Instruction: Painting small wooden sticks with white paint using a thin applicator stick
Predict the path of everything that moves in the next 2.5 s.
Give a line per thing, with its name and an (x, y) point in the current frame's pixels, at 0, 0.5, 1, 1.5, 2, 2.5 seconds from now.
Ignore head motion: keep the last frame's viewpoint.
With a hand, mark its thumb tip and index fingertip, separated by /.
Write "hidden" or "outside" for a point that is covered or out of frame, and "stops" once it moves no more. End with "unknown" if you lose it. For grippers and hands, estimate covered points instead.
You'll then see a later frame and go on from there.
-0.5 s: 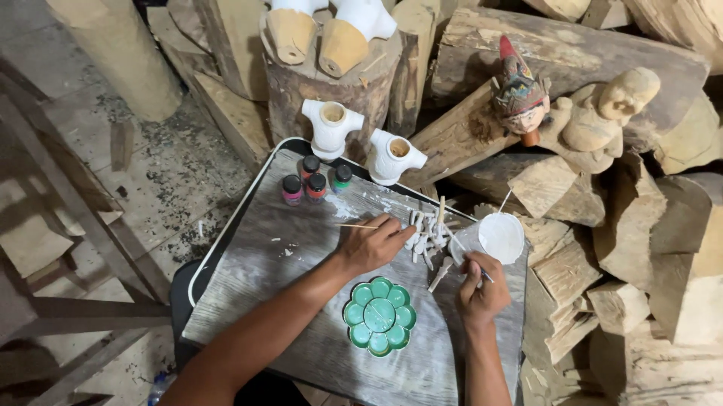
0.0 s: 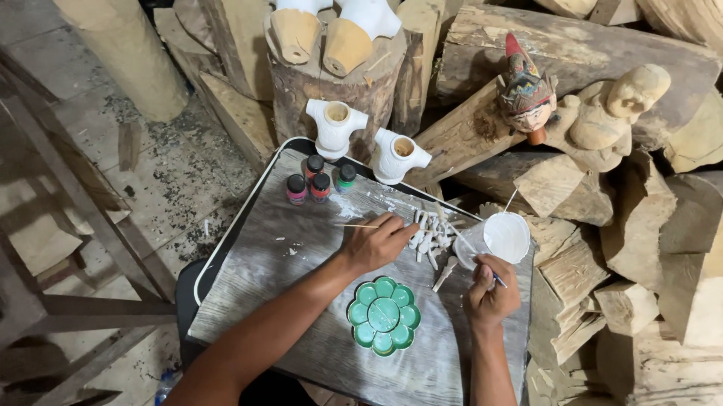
thin paintbrush applicator: (477, 256) (534, 261) (525, 257) (524, 253) (538, 279) (539, 276)
right hand: (489, 266)/(479, 259) (539, 261)/(532, 259) (536, 251)/(526, 254) (522, 246)/(517, 249) (561, 300)/(547, 282) (551, 282)/(532, 277)

